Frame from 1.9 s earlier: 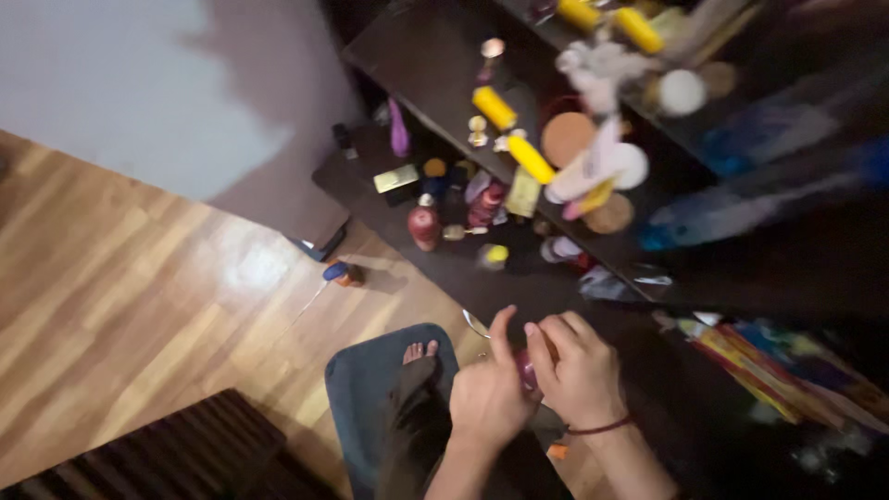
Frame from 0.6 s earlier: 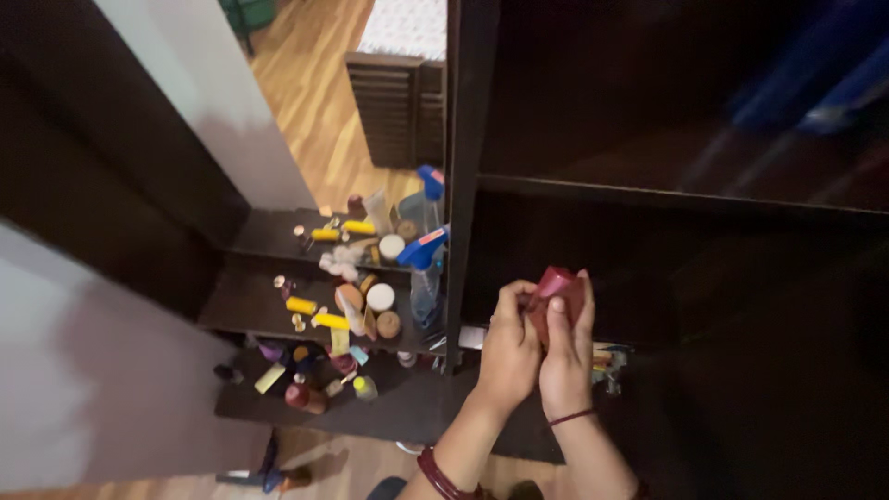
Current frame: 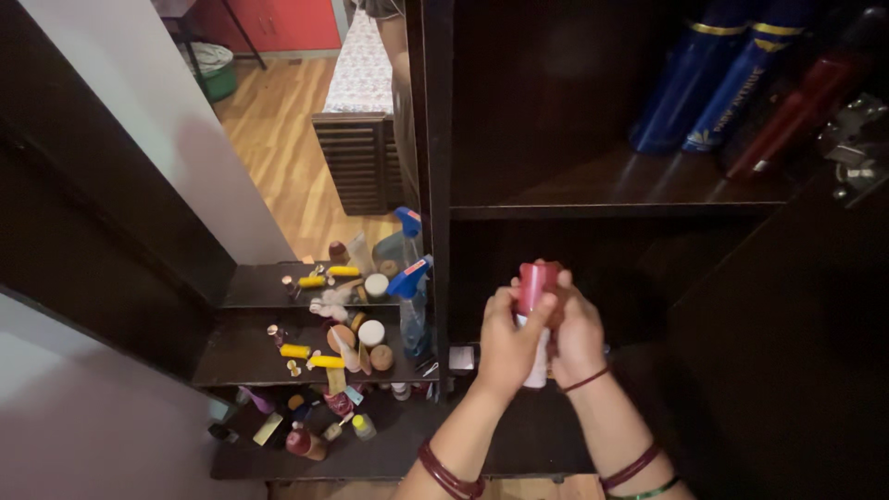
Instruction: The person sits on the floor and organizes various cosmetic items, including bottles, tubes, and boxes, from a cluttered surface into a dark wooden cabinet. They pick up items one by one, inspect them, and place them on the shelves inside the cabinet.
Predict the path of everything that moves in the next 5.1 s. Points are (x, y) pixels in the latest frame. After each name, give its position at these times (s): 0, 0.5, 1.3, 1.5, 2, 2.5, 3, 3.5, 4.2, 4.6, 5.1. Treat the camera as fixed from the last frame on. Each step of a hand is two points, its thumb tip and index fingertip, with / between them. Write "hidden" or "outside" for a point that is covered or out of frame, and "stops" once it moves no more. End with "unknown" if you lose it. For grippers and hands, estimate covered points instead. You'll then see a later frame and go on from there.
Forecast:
white spray bottle with pink cap: (536, 322) (526, 295) (563, 283) (566, 270) (556, 279) (591, 277) (757, 163) (793, 75) (801, 67) (812, 66) (803, 86)
brown cloth: (553, 272) hidden hidden hidden (556, 333) (602, 341) (763, 238) (788, 133) (784, 152) (785, 161) hidden
left hand: (551, 297)/(529, 294) (514, 274)/(557, 265) (532, 267)/(582, 273) (546, 270)/(583, 265) (532, 255)/(559, 264) (632, 276)/(589, 257) (774, 146)/(714, 110) (722, 125)/(736, 75) (731, 138)/(742, 104) (729, 146)/(742, 102) (640, 263)/(657, 224)
right hand: (566, 272)/(535, 264) (530, 301)/(531, 253) (563, 325)/(580, 275) (567, 295)/(581, 249) (568, 304)/(574, 268) (608, 314)/(579, 308) (724, 234)/(775, 175) (750, 123)/(818, 73) (748, 140)/(792, 130) (756, 147)/(793, 137) (611, 255)/(631, 237)

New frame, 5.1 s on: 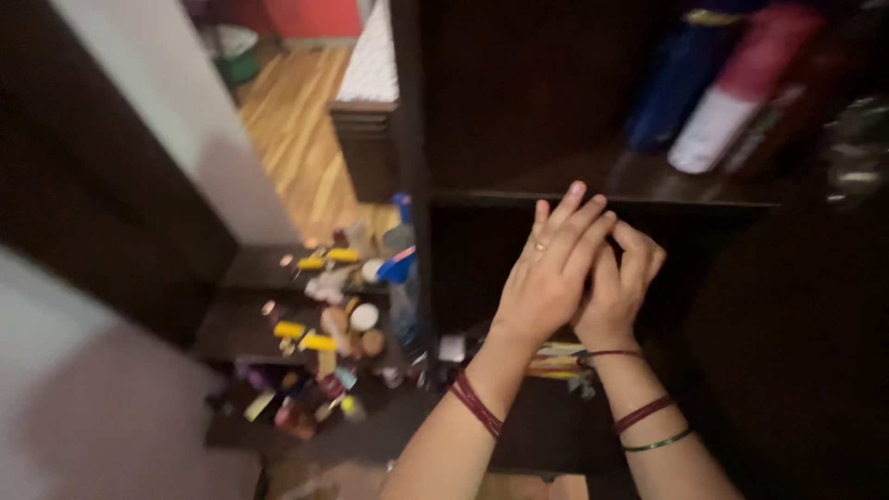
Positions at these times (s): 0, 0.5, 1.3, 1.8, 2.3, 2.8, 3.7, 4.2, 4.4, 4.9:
brown cloth: hidden hidden (335, 425) (379, 413) (363, 381) (344, 398) (388, 401) (365, 407) (364, 398) (374, 410)
left hand: (592, 251)/(608, 215) (410, 346)/(406, 309) (318, 436)/(306, 412) (323, 456)/(309, 428) (338, 452)/(309, 429) (347, 457)/(318, 439) (319, 424)/(279, 427) (365, 453)/(335, 443) (358, 454)/(326, 444) (360, 456)/(338, 444)
right hand: (571, 244)/(590, 228) (405, 338)/(404, 315) (334, 426)/(319, 408) (374, 412)/(370, 392) (349, 381)/(355, 362) (337, 397)/(339, 379) (385, 402)/(387, 382) (359, 409)/(356, 373) (355, 404)/(348, 382) (367, 410)/(362, 389)

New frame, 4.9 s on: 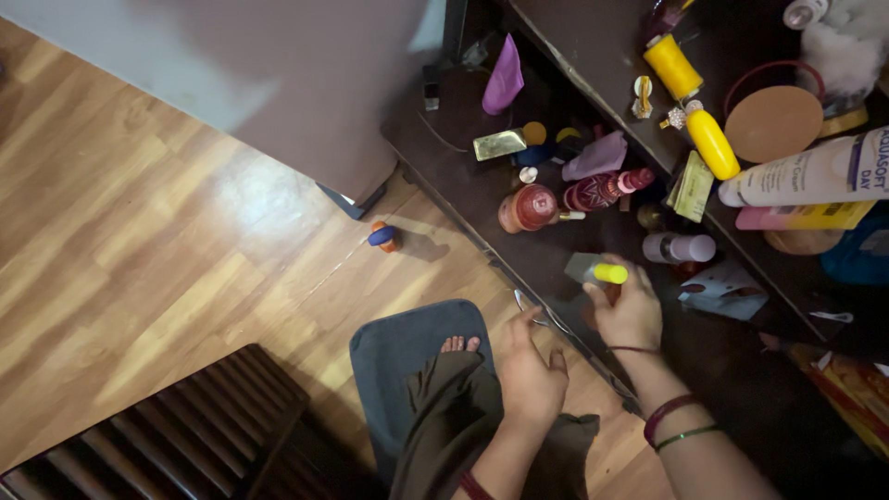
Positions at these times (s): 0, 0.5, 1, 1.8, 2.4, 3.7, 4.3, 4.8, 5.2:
brown cloth: (600, 300) (595, 360) (671, 402) outside hidden hidden hidden hidden hidden
clear bottle with yellow cap: (593, 271) (586, 328) (624, 382) hidden hidden hidden hidden hidden hidden
left hand: (554, 354)/(534, 310) (560, 363)/(551, 309) (608, 392)/(588, 335) outside unknown
right hand: (587, 288)/(606, 256) (573, 342)/(597, 318) (661, 402)/(691, 355) outside unknown

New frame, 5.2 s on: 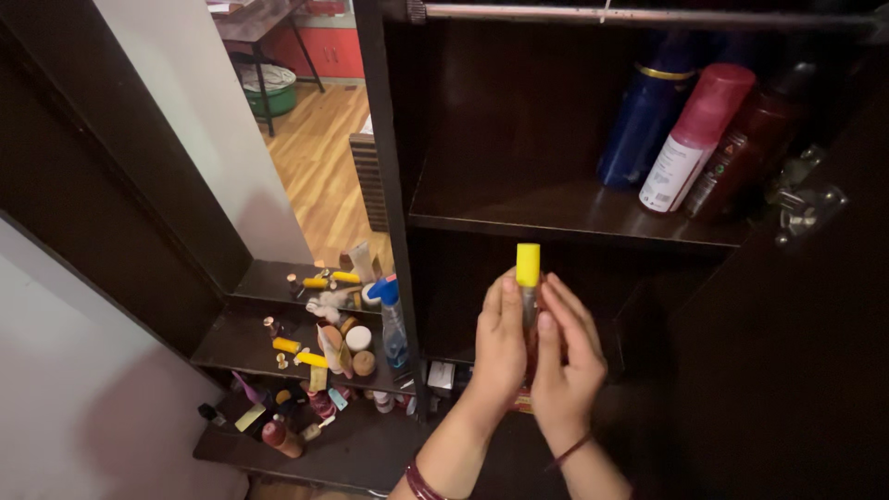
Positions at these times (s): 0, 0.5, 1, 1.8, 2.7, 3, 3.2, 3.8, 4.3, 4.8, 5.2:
brown cloth: (533, 347) (553, 330) (538, 325) (555, 329) (534, 353) (558, 333) (559, 313) (538, 175) (484, 150) (472, 166) (471, 165)
clear bottle with yellow cap: (528, 294) (524, 292) (523, 280) (548, 294) (515, 288) (507, 273) (526, 260) (522, 137) (460, 112) (440, 109) (440, 109)
left hand: (508, 285)/(531, 274) (540, 291)/(515, 279) (524, 286)/(527, 271) (550, 291)/(548, 264) (532, 284)/(508, 259) (526, 267)/(501, 240) (516, 250)/(502, 214) (485, 212)/(463, 165) (486, 218)/(458, 173) (487, 223)/(461, 184) (466, 226)/(461, 184)
right hand: (546, 314)/(546, 284) (565, 289)/(550, 281) (552, 293)/(544, 276) (574, 288)/(544, 261) (551, 322)/(547, 292) (531, 331)/(535, 287) (519, 306)/(532, 253) (497, 162)/(544, 147) (455, 154)/(478, 144) (458, 160)/(462, 158) (462, 162)/(463, 155)

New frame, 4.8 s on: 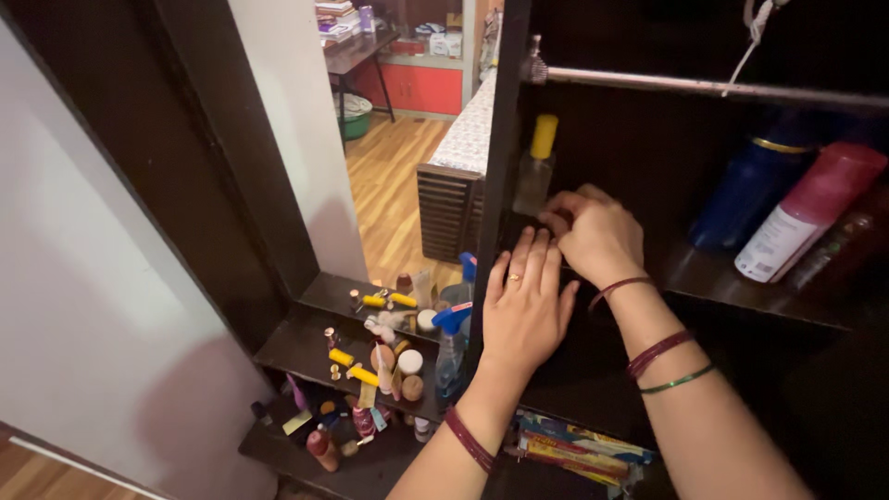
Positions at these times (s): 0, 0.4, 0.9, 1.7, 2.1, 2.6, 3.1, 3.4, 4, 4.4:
brown cloth: (558, 222) (556, 221) (573, 228) (409, 466) (420, 458) (441, 442) (420, 466) (423, 487) (418, 474) (441, 472)
small bottle with white cap: (422, 429) (422, 429) (422, 429) (422, 429) (422, 429) (445, 415) (414, 455) (416, 473) (409, 491) outside
left hand: (572, 282)/(551, 240) (550, 282)/(550, 241) (538, 316)/(539, 262) (373, 476)/(355, 434) (389, 489)/(374, 451) (395, 487)/(381, 453) (403, 485)/(387, 452) (409, 497)/(405, 461) outside/(407, 472) outside/(412, 471)
right hand: (545, 216)/(549, 214) (547, 217)/(548, 211) (561, 217)/(562, 221) (407, 469)/(398, 441) (418, 462)/(416, 434) (433, 415)/(446, 411) (407, 460)/(417, 446) (407, 487)/(415, 471) (411, 469)/(412, 462) (424, 474)/(430, 485)

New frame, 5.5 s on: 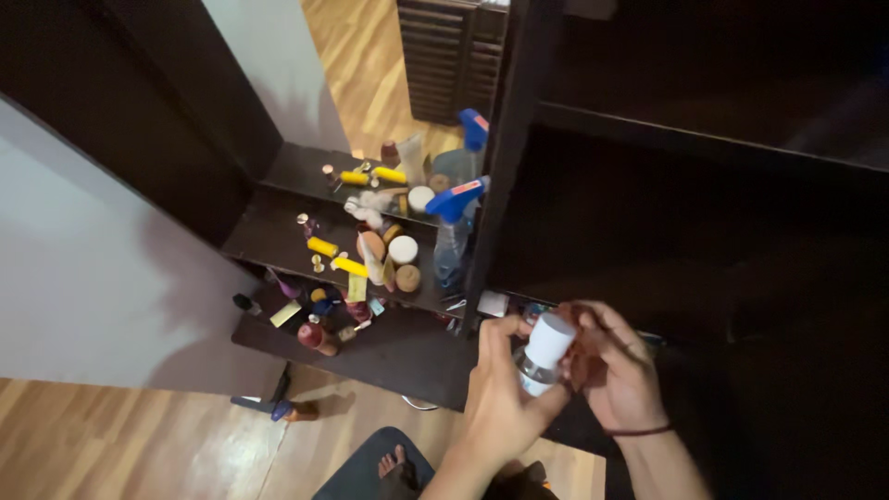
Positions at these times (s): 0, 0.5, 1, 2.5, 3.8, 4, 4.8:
brown cloth: (581, 356) (597, 295) (659, 307) (806, 326) outside (857, 213) (697, 67)
small bottle with white cap: (543, 354) (572, 314) (635, 274) (752, 289) (802, 168) (804, 109) outside
left hand: (557, 386)/(523, 329) (577, 324)/(578, 299) (620, 284)/(628, 260) (736, 249)/(741, 272) outside/(819, 116) outside/(790, 45) (713, 196)/(634, 84)
right hand: (594, 324)/(571, 313) (611, 315)/(617, 261) (670, 305)/(661, 280) (842, 287)/(801, 242) (849, 243)/(864, 206) (795, 198)/(873, 101) (651, 54)/(704, 2)

